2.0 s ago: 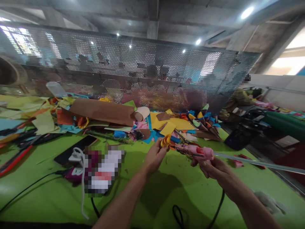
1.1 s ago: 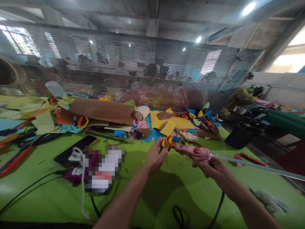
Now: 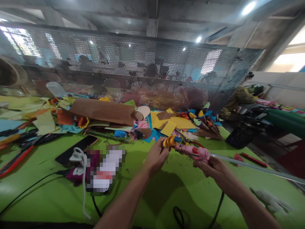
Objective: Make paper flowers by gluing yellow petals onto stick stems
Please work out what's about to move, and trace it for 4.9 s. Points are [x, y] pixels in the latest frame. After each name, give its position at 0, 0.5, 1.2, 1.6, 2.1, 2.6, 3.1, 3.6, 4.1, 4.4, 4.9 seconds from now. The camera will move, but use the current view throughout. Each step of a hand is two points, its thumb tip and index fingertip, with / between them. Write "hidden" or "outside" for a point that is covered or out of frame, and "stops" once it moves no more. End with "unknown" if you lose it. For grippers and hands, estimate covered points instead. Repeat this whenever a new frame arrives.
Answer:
pink hot glue gun: [196, 153] [196, 153] [196, 155] [196, 155] [197, 155] [198, 155] [197, 153] [197, 153] [206, 150] [227, 146] [220, 156]
right hand: [193, 159]/[199, 168] [193, 159]/[201, 169] [194, 161]/[200, 170] [194, 162]/[200, 171] [195, 161]/[199, 169] [196, 161]/[199, 170] [196, 160]/[199, 169] [194, 159]/[198, 168] [205, 155]/[203, 165] [223, 144]/[216, 150] [218, 152]/[227, 163]

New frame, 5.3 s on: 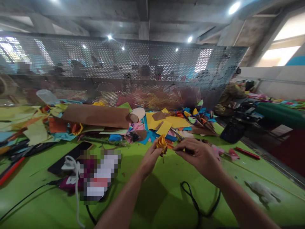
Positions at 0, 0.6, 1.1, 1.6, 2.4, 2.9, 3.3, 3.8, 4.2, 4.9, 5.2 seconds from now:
yellow rolled paper flower: [162, 143] [163, 143] [164, 143] [165, 144] [166, 145] [166, 145] [166, 145] [165, 145] [165, 146] [167, 149] [167, 150]
left hand: [163, 148]/[166, 141] [166, 148]/[168, 145] [166, 149]/[169, 147] [165, 151]/[169, 146] [164, 150]/[168, 146] [163, 149]/[168, 145] [163, 149]/[168, 145] [164, 150]/[169, 146] [164, 150]/[172, 149] stops
right hand: [177, 150]/[175, 150] [168, 148]/[164, 148] [170, 149]/[167, 150] [171, 150]/[169, 152] [171, 151]/[170, 154] [171, 151]/[170, 155] [171, 151]/[169, 154] [176, 150]/[172, 150] [174, 154]/[171, 156] [177, 154]/[173, 156] [176, 155]/[174, 158]

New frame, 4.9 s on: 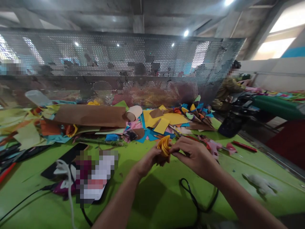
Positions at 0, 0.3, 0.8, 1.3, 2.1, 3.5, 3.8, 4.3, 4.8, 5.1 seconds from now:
left hand: [163, 150]/[171, 146] [163, 151]/[171, 146] [163, 154]/[166, 141] [170, 152]/[165, 140] [173, 154]/[170, 145] [167, 148]/[169, 142] [166, 149]/[168, 141] [166, 149]/[168, 141] [165, 148]/[166, 139] [164, 147]/[165, 138]
right hand: [174, 151]/[171, 154] [174, 153]/[172, 156] [179, 145]/[177, 145] [173, 147]/[172, 148] [172, 148]/[169, 150] [175, 148]/[172, 148] [177, 152]/[172, 153] [195, 148]/[192, 147] [209, 152]/[217, 156] [214, 152]/[217, 151]

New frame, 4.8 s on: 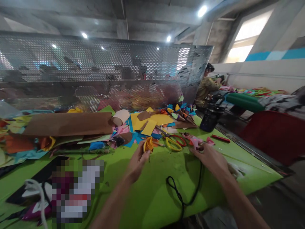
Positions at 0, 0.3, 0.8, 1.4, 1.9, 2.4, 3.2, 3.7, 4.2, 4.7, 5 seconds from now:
pink hot glue gun: [194, 141] [196, 143] [201, 141] [183, 147] [178, 148] [176, 148] [176, 148] [176, 148] [183, 144] [179, 155] [177, 156]
right hand: [192, 148]/[199, 150] [197, 147]/[199, 145] [203, 142]/[202, 145] [181, 150]/[180, 155] [174, 152]/[175, 161] [171, 156]/[174, 161] [170, 155]/[164, 149] [170, 155]/[166, 151] [176, 148]/[179, 156] [183, 151]/[192, 160] [169, 152]/[166, 153]

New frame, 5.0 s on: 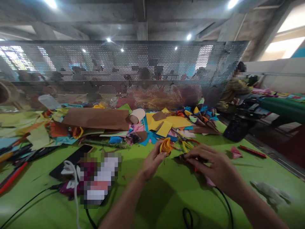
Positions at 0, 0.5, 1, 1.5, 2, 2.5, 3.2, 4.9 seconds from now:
yellow rolled paper flower: [166, 147] [167, 147] [168, 147] [168, 146] [167, 146] [162, 144] [153, 139] [157, 141]
left hand: [165, 152]/[168, 143] [168, 153]/[170, 144] [169, 152]/[171, 145] [168, 151]/[170, 142] [167, 151]/[169, 142] [162, 148]/[164, 139] [154, 143]/[156, 142] [160, 144]/[160, 138]
right hand: [189, 157]/[186, 158] [174, 154]/[171, 156] [174, 155]/[171, 156] [175, 155]/[171, 156] [181, 153]/[176, 152] [196, 137]/[191, 134] [178, 146]/[171, 142] unknown

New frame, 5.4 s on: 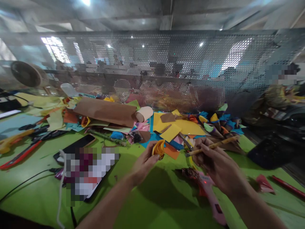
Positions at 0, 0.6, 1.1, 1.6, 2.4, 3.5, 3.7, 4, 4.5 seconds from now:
yellow rolled paper flower: [159, 149] [160, 150] [161, 151] [162, 151] [162, 152] [164, 150] [165, 149] [169, 152] [172, 153]
yellow wooden pencil: [213, 146] [205, 160] [203, 167] [203, 168] [206, 168] [219, 160] [208, 158] [197, 164] [190, 165]
left hand: [160, 154]/[163, 145] [161, 155]/[164, 146] [162, 156]/[165, 147] [162, 157]/[165, 148] [162, 157]/[166, 148] [166, 163]/[167, 150] [168, 161]/[167, 151] [172, 164]/[168, 153] [172, 164]/[168, 155]
right hand: [201, 144]/[197, 146] [189, 157]/[185, 156] [182, 162]/[178, 163] [181, 164]/[178, 166] [185, 165]/[181, 166] [200, 152]/[189, 155] [192, 153]/[185, 151] [178, 159]/[175, 158] [178, 162]/[177, 164]

